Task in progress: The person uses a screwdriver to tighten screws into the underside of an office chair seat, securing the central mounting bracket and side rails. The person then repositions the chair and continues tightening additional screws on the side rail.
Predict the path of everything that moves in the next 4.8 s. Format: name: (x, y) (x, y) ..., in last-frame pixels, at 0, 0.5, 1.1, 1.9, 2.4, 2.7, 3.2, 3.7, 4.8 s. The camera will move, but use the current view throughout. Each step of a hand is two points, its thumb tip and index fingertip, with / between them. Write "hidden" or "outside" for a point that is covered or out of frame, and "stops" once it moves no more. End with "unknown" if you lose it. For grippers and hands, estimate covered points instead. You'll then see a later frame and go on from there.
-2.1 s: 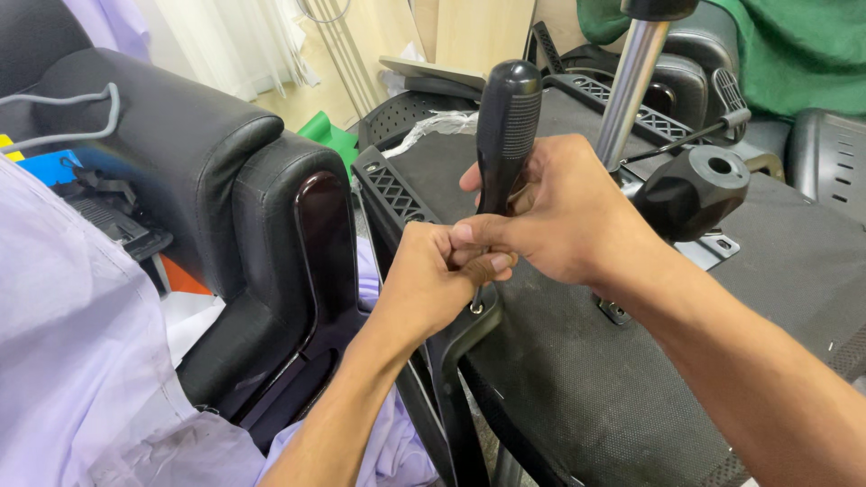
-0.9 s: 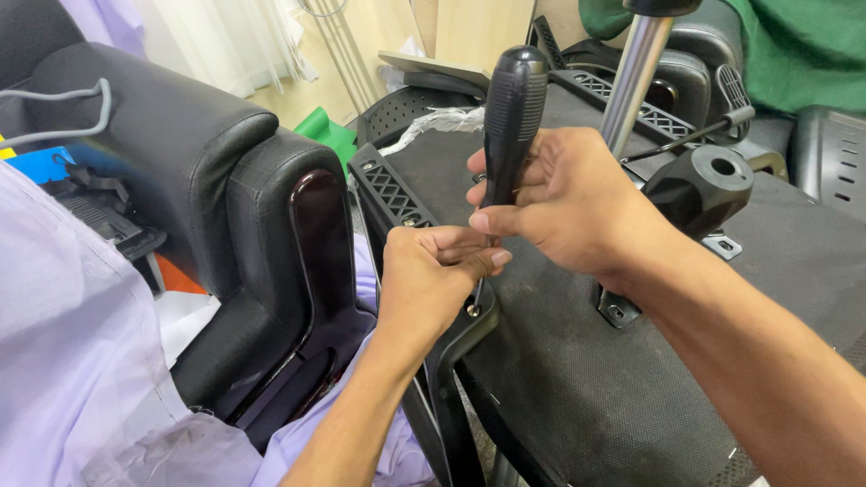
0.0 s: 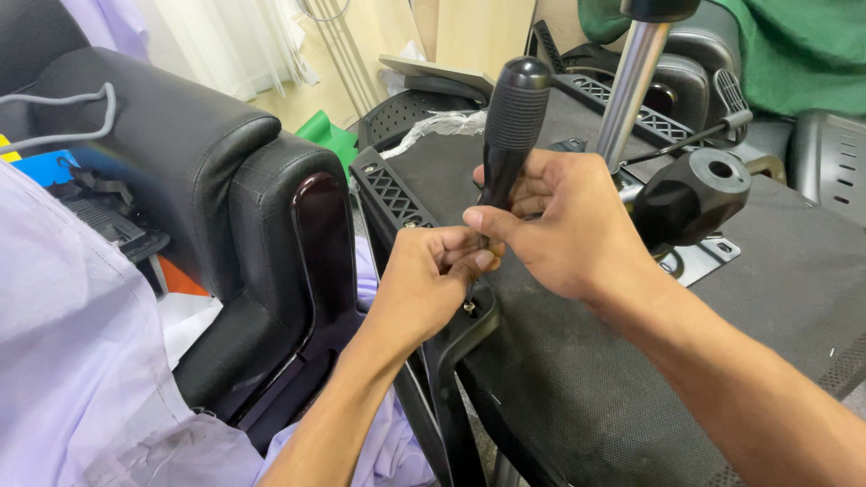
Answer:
black-handled screwdriver: (501, 172) (492, 168) (538, 246) (515, 231) (522, 161) (522, 147) (504, 162) (500, 165) (483, 171)
left hand: (496, 254)/(505, 256) (493, 258)/(487, 243) (477, 308)/(467, 300) (470, 270)/(454, 272) (437, 274)/(436, 307) (451, 268)/(477, 299) (454, 280)/(444, 310) (476, 259)/(479, 223) (479, 275)/(494, 263)
right hand: (474, 216)/(484, 185) (481, 214)/(459, 172) (529, 266)/(540, 221) (510, 237)/(507, 233) (502, 188)/(509, 176) (499, 180)/(508, 156) (482, 195)/(491, 171) (471, 197)/(504, 182) (460, 229)/(466, 192)

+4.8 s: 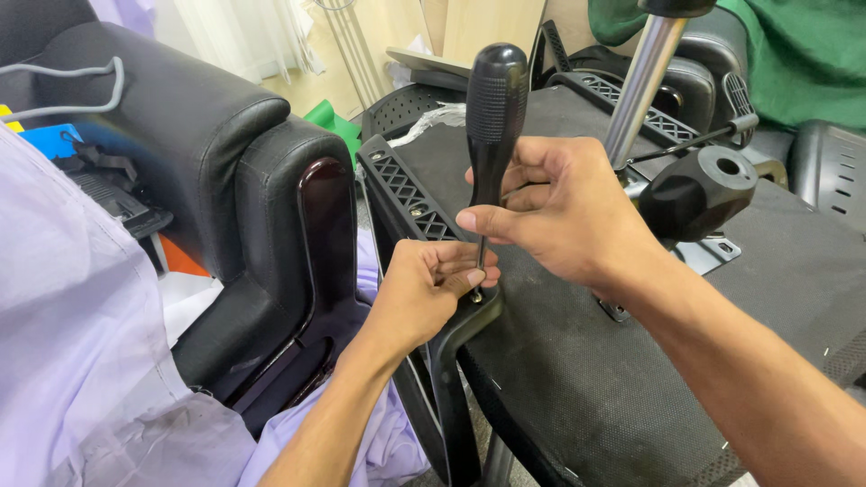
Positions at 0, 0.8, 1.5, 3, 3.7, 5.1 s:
left hand: (481, 269)/(496, 259) (498, 259)/(507, 250) (495, 265)/(501, 245) (494, 250)/(485, 236) (495, 253)/(489, 238) (494, 241)/(477, 249)
right hand: (466, 221)/(473, 185) (470, 220)/(461, 191) (462, 220)/(470, 180) (467, 211)/(446, 181) (479, 212)/(459, 172) (470, 192)/(480, 171)

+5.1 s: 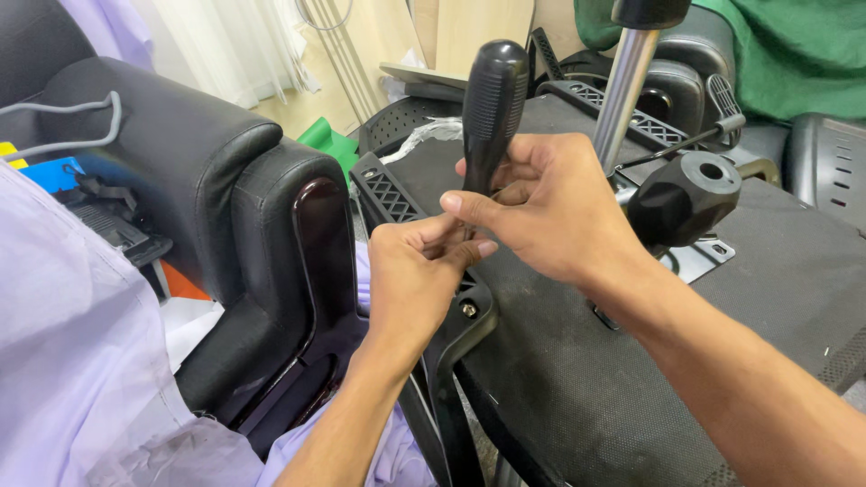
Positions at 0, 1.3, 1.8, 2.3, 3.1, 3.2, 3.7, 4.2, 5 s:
black-handled screwdriver: (482, 160) (484, 170) (478, 175) (482, 174) (485, 178) (483, 178) (480, 177) stops
left hand: (486, 249)/(470, 257) (485, 268)/(492, 261) (489, 271)/(485, 261) (496, 263)/(494, 252) (490, 262)/(491, 252) (492, 263)/(490, 249) (494, 269)/(483, 255) (489, 262)/(488, 265) (489, 257)/(489, 249)
right hand: (456, 203)/(466, 181) (454, 220)/(467, 191) (473, 228)/(443, 180) (457, 212)/(465, 177) (459, 222)/(465, 184) (461, 224)/(462, 182) (467, 223)/(452, 180) (463, 225)/(451, 193) (454, 217)/(460, 186)

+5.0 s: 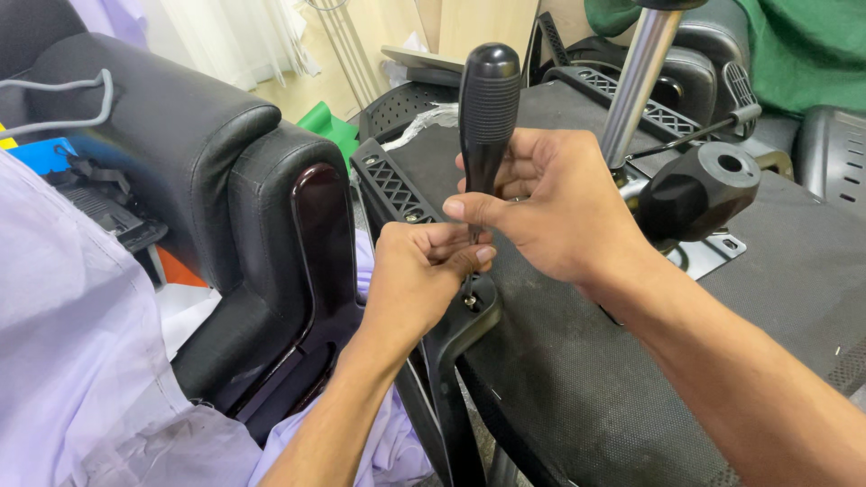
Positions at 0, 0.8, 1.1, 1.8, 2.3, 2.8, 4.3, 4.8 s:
black-handled screwdriver: (483, 162) (492, 158) (498, 149) (540, 149) (573, 128) (572, 138) (546, 138) (542, 149)
brass screw: (470, 300) (475, 306) (470, 301) hidden hidden hidden hidden (492, 250)
left hand: (493, 248)/(493, 241) (498, 264)/(489, 252) (477, 268)/(470, 245) (483, 310)/(462, 268) (499, 270)/(477, 263) (518, 258)/(514, 253) (487, 232)/(469, 212) (424, 229)/(400, 259)
right hand: (459, 206)/(465, 176) (454, 210)/(457, 181) (470, 191)/(472, 145) (510, 174)/(516, 137) (538, 151)/(549, 117) (534, 159)/(552, 125) (514, 155)/(536, 131) (510, 163)/(531, 140)

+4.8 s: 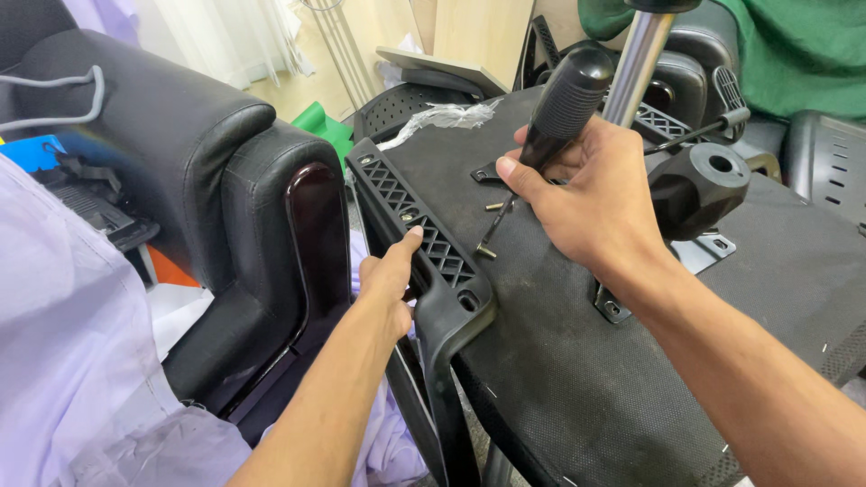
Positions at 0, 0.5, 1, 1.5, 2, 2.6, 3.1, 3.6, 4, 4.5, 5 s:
black-handled screwdriver: (536, 153) (520, 152) (506, 162) (539, 161) (544, 148) (476, 150) (455, 171) (449, 176) (441, 174) (445, 172) (450, 171)
black office chair with armrests: (626, 315) (631, 311) (613, 299) (620, 289) (623, 291) (612, 295) stops
brass screw: (486, 252) (479, 248) (486, 261) (513, 278) (533, 251) hidden hidden hidden hidden hidden hidden
brass screw: (407, 215) (407, 215) (407, 215) (407, 215) (407, 215) (407, 215) (438, 301) stops
left hand: (419, 231)/(394, 261) (430, 243)/(395, 268) (456, 280)/(423, 297) (478, 314)/(453, 343) (450, 272)/(426, 299) (458, 263)/(471, 234) (457, 273)/(461, 251) stops
right hand: (504, 166)/(525, 144) (489, 168)/(509, 143) (477, 183)/(495, 162) (511, 183)/(532, 170) (511, 172)/(532, 153) (438, 180)/(460, 156) (431, 211)/(428, 159) (415, 217)/(427, 183) (417, 219)/(430, 192) (425, 215)/(415, 169) (436, 226)/(429, 181)

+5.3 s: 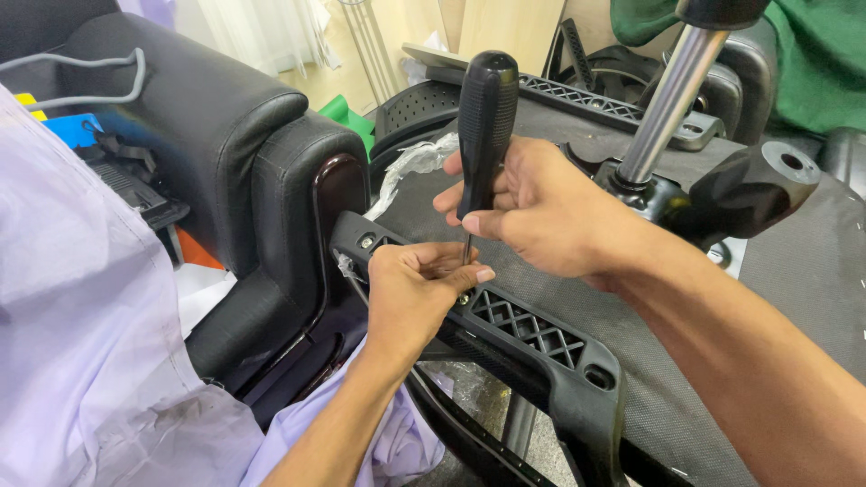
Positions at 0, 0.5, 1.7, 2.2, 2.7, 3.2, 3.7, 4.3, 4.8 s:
left hand: (487, 270)/(479, 257) (488, 253)/(490, 249) (487, 249)/(482, 231) (482, 254)/(471, 267) (487, 250)/(481, 238) (482, 253)/(482, 252) (487, 245)/(486, 219) (491, 250)/(491, 249) (488, 254)/(480, 229)
right hand: (467, 224)/(448, 171) (448, 219)/(448, 176) (474, 221)/(441, 175) (443, 217)/(459, 184) (462, 220)/(440, 168) (451, 202)/(465, 182) (468, 211)/(450, 175) (454, 207)/(466, 182) (474, 221)/(447, 151)

